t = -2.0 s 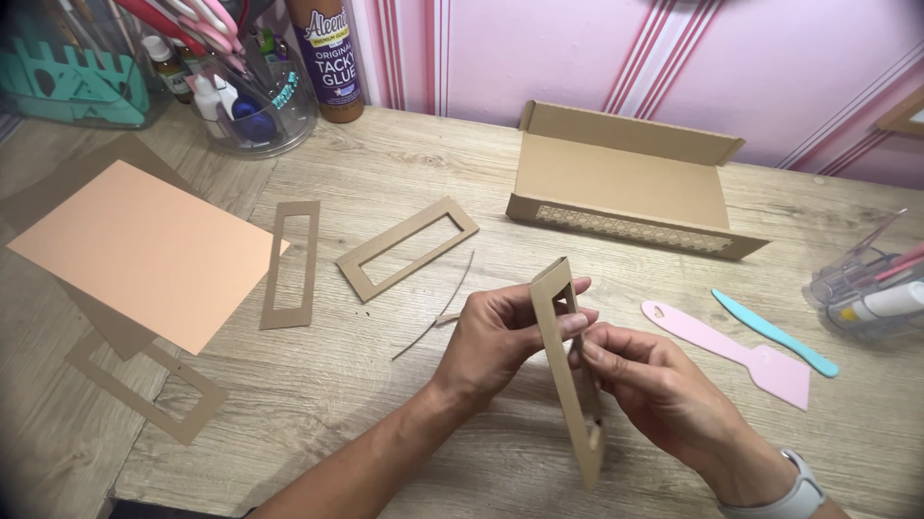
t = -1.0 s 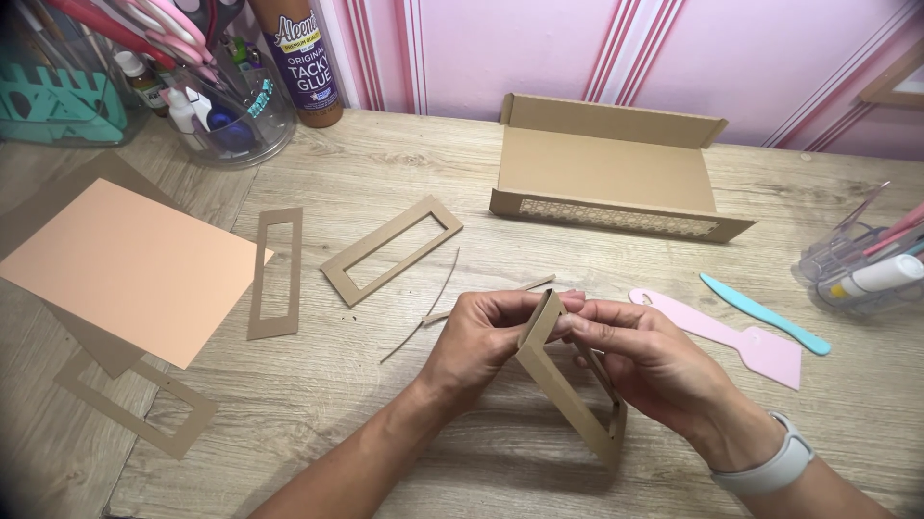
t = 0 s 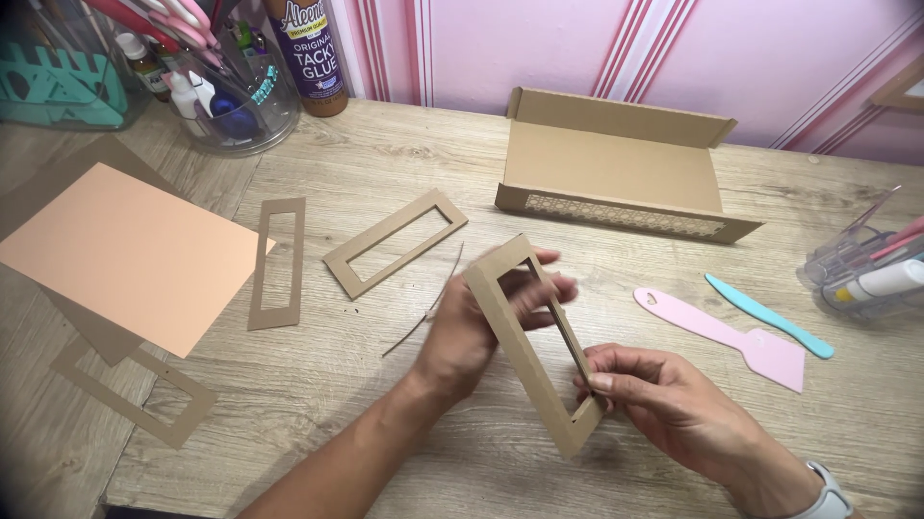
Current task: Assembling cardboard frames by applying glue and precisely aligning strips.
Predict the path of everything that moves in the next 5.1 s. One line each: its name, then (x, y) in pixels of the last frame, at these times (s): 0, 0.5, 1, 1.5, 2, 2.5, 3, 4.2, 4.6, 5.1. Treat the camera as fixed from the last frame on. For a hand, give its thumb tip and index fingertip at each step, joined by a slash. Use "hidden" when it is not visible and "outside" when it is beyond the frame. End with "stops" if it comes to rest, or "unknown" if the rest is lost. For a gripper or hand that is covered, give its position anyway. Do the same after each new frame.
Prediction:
folded brown cardboard frame: (540, 343) (544, 326) (547, 327) (547, 330) (572, 345) (569, 302) (608, 338) (623, 324) (616, 316) (627, 327)
left hand: (553, 289)/(559, 260) (585, 343)/(590, 271) (584, 336)/(590, 296) (582, 330)/(587, 321) (570, 333)/(581, 318) (556, 314)/(554, 304) (588, 356)/(580, 335) (588, 338)/(575, 326) (585, 345)/(558, 333) (585, 336)/(543, 325)
right hand: (594, 380)/(585, 386) (600, 371)/(584, 374) (597, 362)/(589, 373) (593, 352)/(571, 343) (594, 364)/(574, 364) (583, 382)/(590, 320) (618, 366)/(620, 347) (641, 346)/(640, 335) (637, 347)/(644, 333) (643, 350)/(683, 347)

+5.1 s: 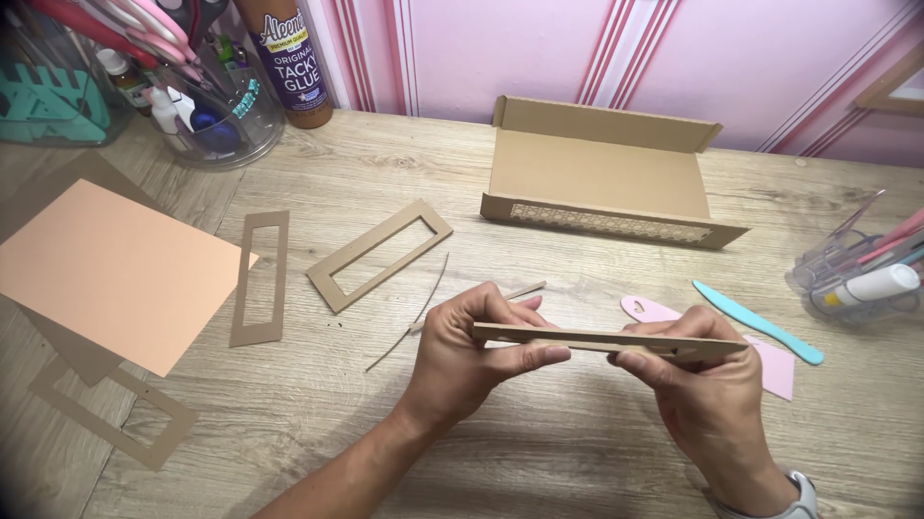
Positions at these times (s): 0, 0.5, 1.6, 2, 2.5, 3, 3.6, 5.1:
folded brown cardboard frame: (606, 342) (618, 325) (609, 313) (612, 314) (602, 319) (598, 311) (631, 308) (598, 350)
left hand: (563, 353)/(520, 342) (545, 329)/(506, 271) (534, 318)/(493, 266) (537, 321)/(497, 269) (560, 353)/(530, 269) (553, 340)/(521, 277) (544, 321)/(535, 307) (523, 328)/(524, 311)
right hand: (624, 364)/(665, 360) (641, 342)/(688, 287) (645, 338)/(684, 302) (656, 328)/(677, 298) (625, 348)/(650, 289) (608, 349)/(627, 306) (654, 340)/(678, 329) (614, 372)/(649, 366)

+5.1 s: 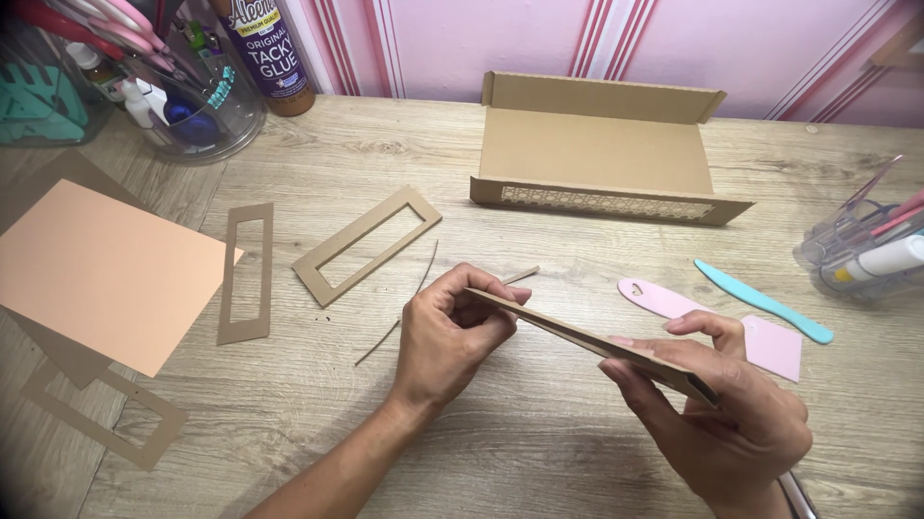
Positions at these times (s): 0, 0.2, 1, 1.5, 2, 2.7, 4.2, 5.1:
folded brown cardboard frame: (589, 342) (587, 341) (629, 310) (620, 317) (622, 294) (613, 300) (450, 239) (449, 257)
pink plastic spatula: (713, 326) (713, 326) (713, 326) (713, 326) (713, 326) (713, 326) (553, 317) (569, 325)
left hand: (511, 319)/(512, 302) (510, 319)/(512, 302) (544, 327)/(541, 312) (557, 357)/(543, 338) (563, 369)/(552, 351) (565, 365)/(553, 324) (520, 315)/(506, 298) (527, 325)/(530, 308)
right hand: (606, 364)/(642, 358) (601, 366)/(639, 362) (591, 363)/(611, 316) (571, 363)/(578, 340) (576, 371)/(585, 340) (581, 364)/(595, 324) (565, 326)/(559, 325) (574, 333)/(566, 311)

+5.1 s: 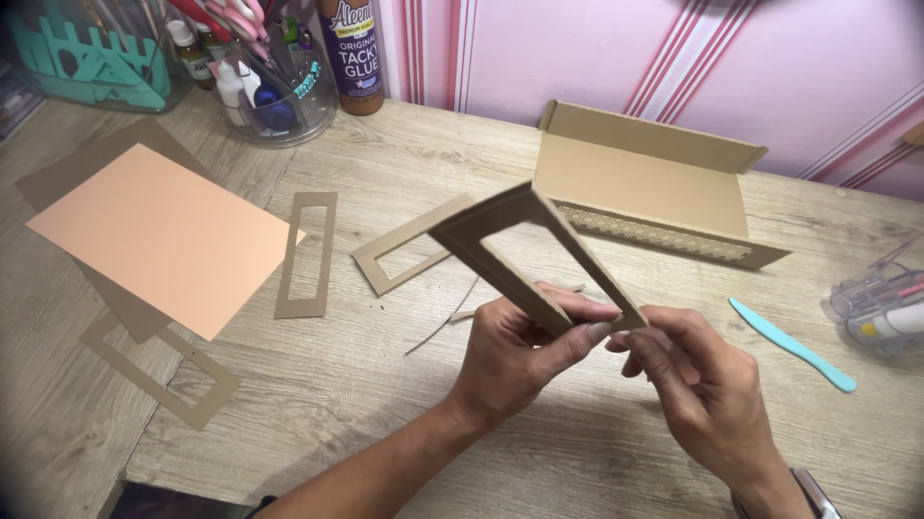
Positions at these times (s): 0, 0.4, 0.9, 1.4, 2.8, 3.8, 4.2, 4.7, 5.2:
folded brown cardboard frame: (537, 259) (529, 257) (531, 263) (526, 268) (537, 287) (538, 388) (546, 383) (545, 378) (548, 374)
pink plastic spatula: (635, 337) (657, 340) (658, 343) (658, 345) (694, 350) (680, 370) (741, 437) (734, 426) (712, 418)
left hand: (607, 329)/(610, 314) (603, 335)/(605, 313) (605, 336)/(607, 314) (608, 340)/(594, 305) (613, 336)/(591, 300) (580, 440)/(580, 413) (589, 425)/(607, 420) (594, 420)/(603, 415) (593, 422)/(594, 422)
right hand: (636, 346)/(629, 325) (635, 347)/(626, 316) (636, 349)/(626, 323) (630, 354)/(624, 336) (672, 367)/(667, 344) (640, 403)/(644, 352) (676, 446)/(643, 395) (664, 441)/(649, 398) (649, 429)/(640, 391)

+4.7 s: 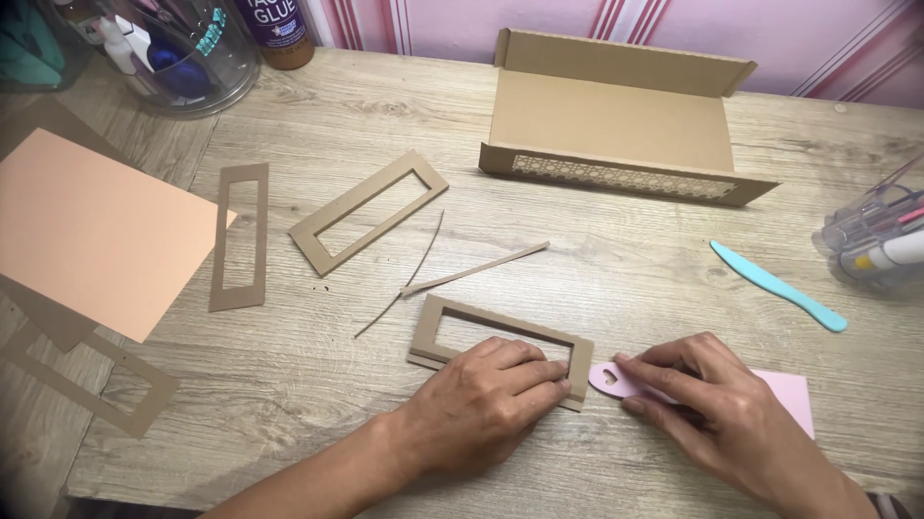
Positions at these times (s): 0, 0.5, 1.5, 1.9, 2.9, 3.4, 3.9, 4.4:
pink plastic spatula: (702, 394) (677, 388) (677, 377) (677, 377) (681, 381) (680, 379) (679, 374) (681, 385)
left hand: (553, 394)/(564, 387) (552, 396)/(555, 395) (558, 420)/(564, 363) (556, 418)/(561, 365) (553, 408)/(557, 389) stops
right hand: (633, 406)/(616, 363) (616, 396)/(604, 357) (625, 392)/(598, 357) (624, 391)/(601, 355) (623, 396)/(597, 362) (623, 397)/(598, 364) (623, 386)/(598, 355) (622, 401)/(595, 366)

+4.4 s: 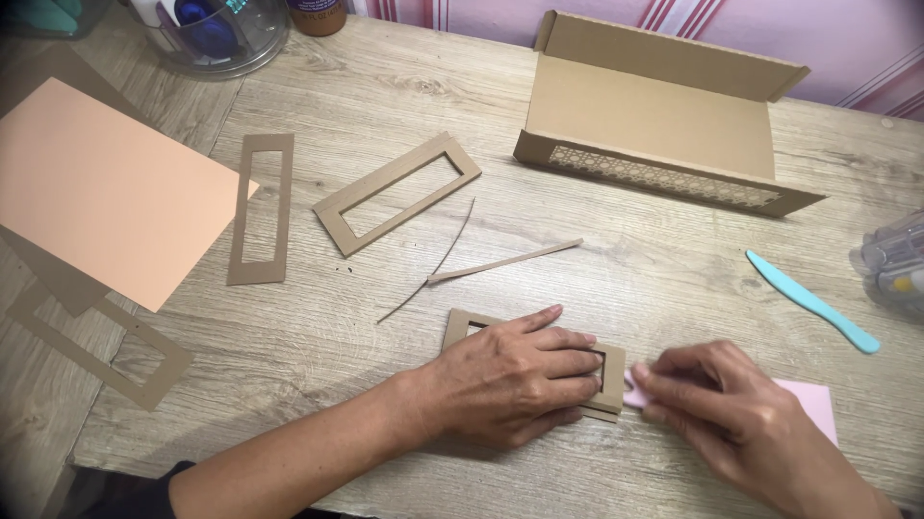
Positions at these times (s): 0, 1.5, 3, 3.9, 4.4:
folded brown cardboard frame: (533, 363) (545, 366) (581, 373) (586, 405) (623, 400)
pink plastic spatula: (722, 399) (808, 352) stops
left hand: (582, 414)/(592, 390) (510, 401)/(507, 375) (568, 401)/(523, 332) (588, 407)/(549, 357) (560, 453)/(525, 344)
right hand: (653, 410)/(628, 372) (613, 437)/(602, 395) (671, 390)/(646, 374) (646, 428)/(696, 391) (723, 441)/(715, 431)

